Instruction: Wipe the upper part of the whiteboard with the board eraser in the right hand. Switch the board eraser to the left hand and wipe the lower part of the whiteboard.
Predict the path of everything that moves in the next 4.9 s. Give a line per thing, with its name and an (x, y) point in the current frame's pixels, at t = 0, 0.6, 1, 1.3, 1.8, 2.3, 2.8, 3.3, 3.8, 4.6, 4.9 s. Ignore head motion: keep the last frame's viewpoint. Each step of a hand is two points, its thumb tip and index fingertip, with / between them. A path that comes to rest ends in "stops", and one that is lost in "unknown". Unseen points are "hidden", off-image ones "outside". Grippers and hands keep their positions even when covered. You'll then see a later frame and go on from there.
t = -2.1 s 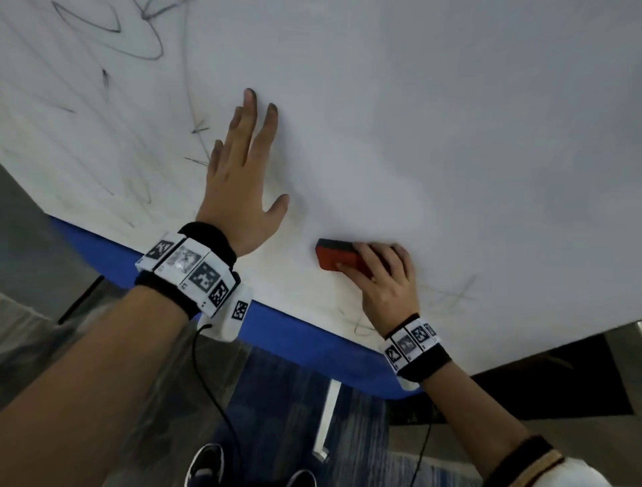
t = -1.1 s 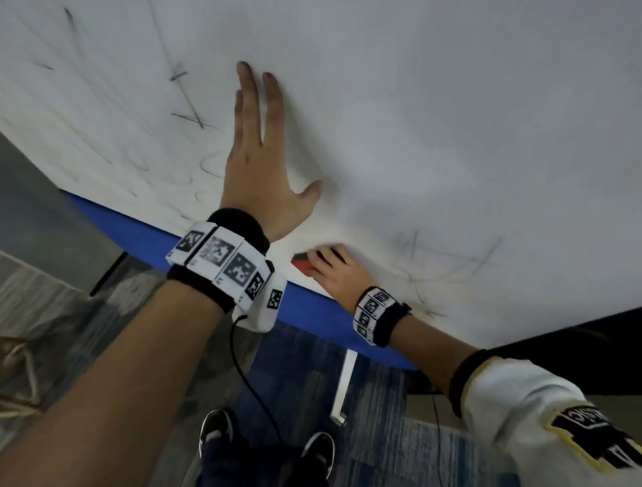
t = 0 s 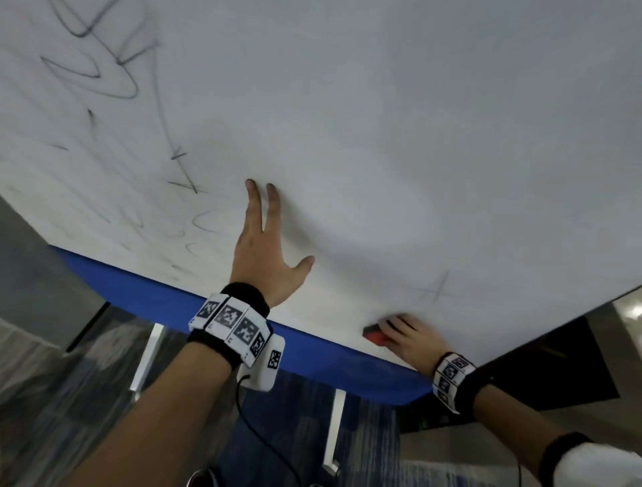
red board eraser: (386, 332) (411, 344) (419, 290) (424, 365) (336, 324) (415, 344) (232, 262) outside outside hidden hidden
left hand: (315, 255)/(270, 182) (324, 252)/(271, 185) (342, 243)/(268, 190) (344, 248)/(272, 194) (341, 257)/(274, 199) (334, 260)/(277, 199) (127, 279)/(146, 270) outside outside unknown
right hand: (398, 338)/(389, 334) (427, 356)/(412, 349) (437, 299)/(412, 292) (425, 362)/(418, 360) (340, 330)/(335, 323) (424, 356)/(419, 352) (249, 275)/(237, 273) outside outside outside unknown

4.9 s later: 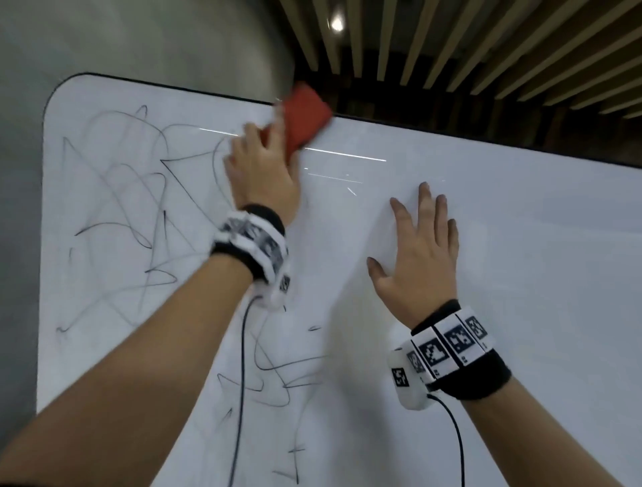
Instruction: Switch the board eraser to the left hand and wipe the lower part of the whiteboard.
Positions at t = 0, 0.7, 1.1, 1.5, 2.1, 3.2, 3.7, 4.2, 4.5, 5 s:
red board eraser: (292, 125) (318, 208) (243, 188) (195, 174) (238, 249) (324, 411) (314, 424) (229, 378) (279, 439) outside
left hand: (293, 156)/(274, 114) (317, 234)/(310, 194) (248, 216)/(228, 187) (205, 199)/(179, 175) (247, 273)/(226, 245) (326, 435)/(321, 405) (325, 444)/(302, 417) (250, 396)/(219, 377) (283, 460)/(264, 438) outside
right hand: (373, 257)/(399, 199) (347, 272)/(367, 210) (358, 282)/(401, 214) (352, 285)/(402, 215) (360, 299)/(396, 224) (388, 353)/(396, 279) (376, 378)/(391, 306) (362, 380)/(376, 324) (359, 377)/(375, 324) (349, 378)/(367, 327)

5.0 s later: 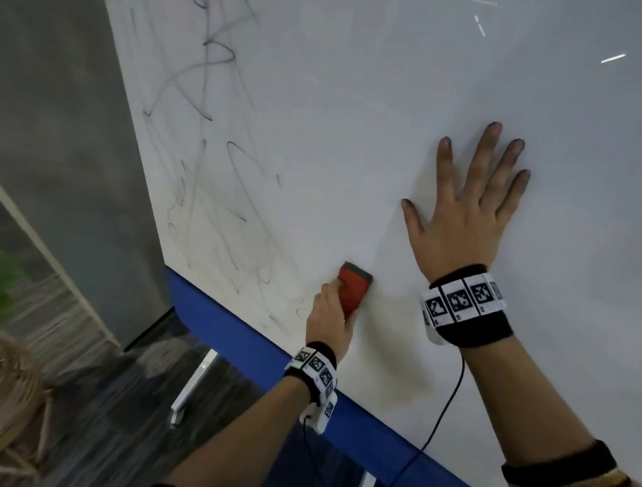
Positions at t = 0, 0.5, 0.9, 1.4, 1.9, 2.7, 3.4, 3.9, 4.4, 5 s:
red board eraser: (349, 291) (356, 267) (323, 262) (278, 286) (349, 285) (356, 320) (309, 361) (319, 376) (312, 310) (278, 319)
left hand: (359, 309)/(341, 288) (356, 289)/(348, 268) (334, 280)/(315, 261) (286, 273)/(275, 285) (371, 303)/(347, 291) (379, 328)/(357, 322) (315, 353)/(309, 362) (325, 368)/(316, 373) (328, 315)/(315, 310) (290, 319)/(274, 320)
right hand: (410, 199)/(451, 140) (402, 192)/(450, 139) (406, 200)/(450, 144) (402, 200)/(445, 146) (402, 206)/(443, 149) (380, 262)/(387, 214) (391, 318)/(367, 279) (388, 315)/(364, 279) (369, 312)/(359, 278) (355, 326)/(343, 294)

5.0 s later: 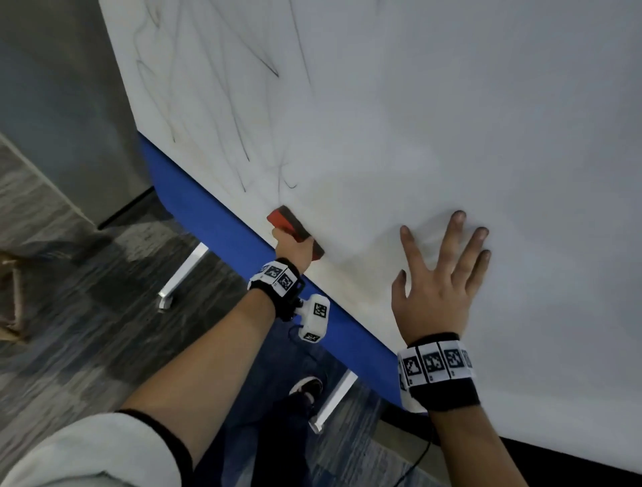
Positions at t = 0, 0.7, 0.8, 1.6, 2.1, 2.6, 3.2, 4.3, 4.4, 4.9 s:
red board eraser: (295, 233) (259, 172) (284, 228) outside outside outside hidden hidden hidden hidden
left hand: (312, 236)/(290, 233) (276, 177)/(250, 172) (304, 226)/(293, 228) (433, 2)/outside outside outside unknown
right hand: (414, 269)/(412, 225) (419, 189)/(407, 134) (417, 195)/(404, 136) (424, 220)/(409, 163) outside unknown

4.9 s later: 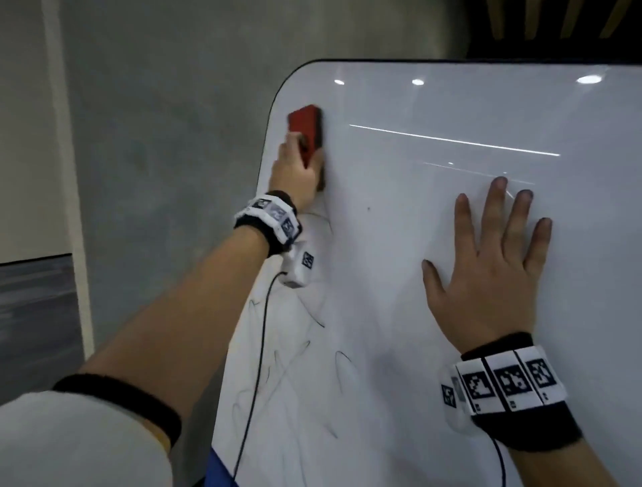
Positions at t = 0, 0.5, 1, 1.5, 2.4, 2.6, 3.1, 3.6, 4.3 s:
red board eraser: (306, 144) (393, 224) (319, 225) (258, 255) (263, 276) (345, 335) (358, 381) (299, 317) (403, 348)
left hand: (319, 152)/(302, 140) (397, 254)/(388, 233) (332, 235)/(316, 223) (266, 254)/(244, 245) (274, 278)/(249, 269) (359, 353)/(346, 346) (370, 402)/(358, 397) (309, 319)/(294, 314) (420, 377)/(404, 368)
right hand: (436, 257)/(475, 198) (430, 259)/(468, 201) (431, 273)/(465, 208) (439, 277)/(462, 218) (436, 290)/(451, 231) (432, 293)/(450, 231) (430, 296)/(446, 238) (429, 298)/(444, 239) (428, 306)/(438, 252)

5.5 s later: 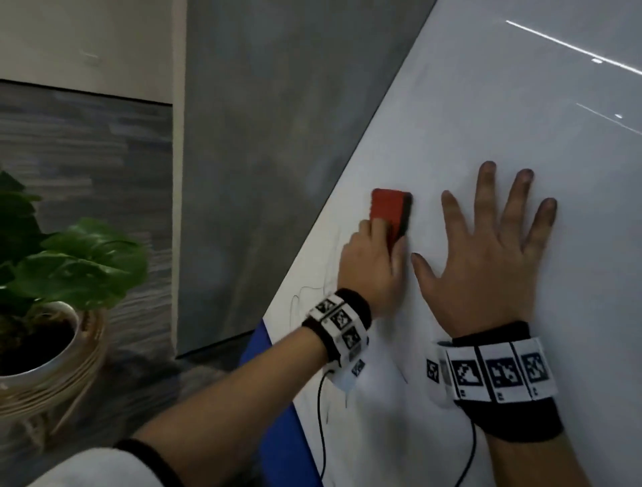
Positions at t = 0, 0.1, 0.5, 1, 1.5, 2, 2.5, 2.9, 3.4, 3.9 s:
red board eraser: (387, 225) (403, 230) (411, 100) (321, 287) (327, 257) (355, 282) (390, 374) (368, 349) (324, 408) (337, 421)
left hand: (399, 239)/(387, 235) (414, 251)/(403, 247) (421, 116)/(401, 110) (329, 281)/(309, 268) (337, 255)/(324, 247) (366, 289)/(353, 283) (402, 393)/(387, 385) (382, 363)/(370, 353) (329, 399)/(319, 401) (342, 414)/(335, 417)
right hand: (418, 250)/(457, 191) (422, 243)/(460, 191) (445, 271)/(489, 201) (434, 279)/(457, 224) (431, 362)/(455, 298) (497, 393)/(532, 331) (492, 387)/(522, 332) (485, 385)/(510, 331) (481, 388)/(502, 334) (463, 401)/(479, 345)

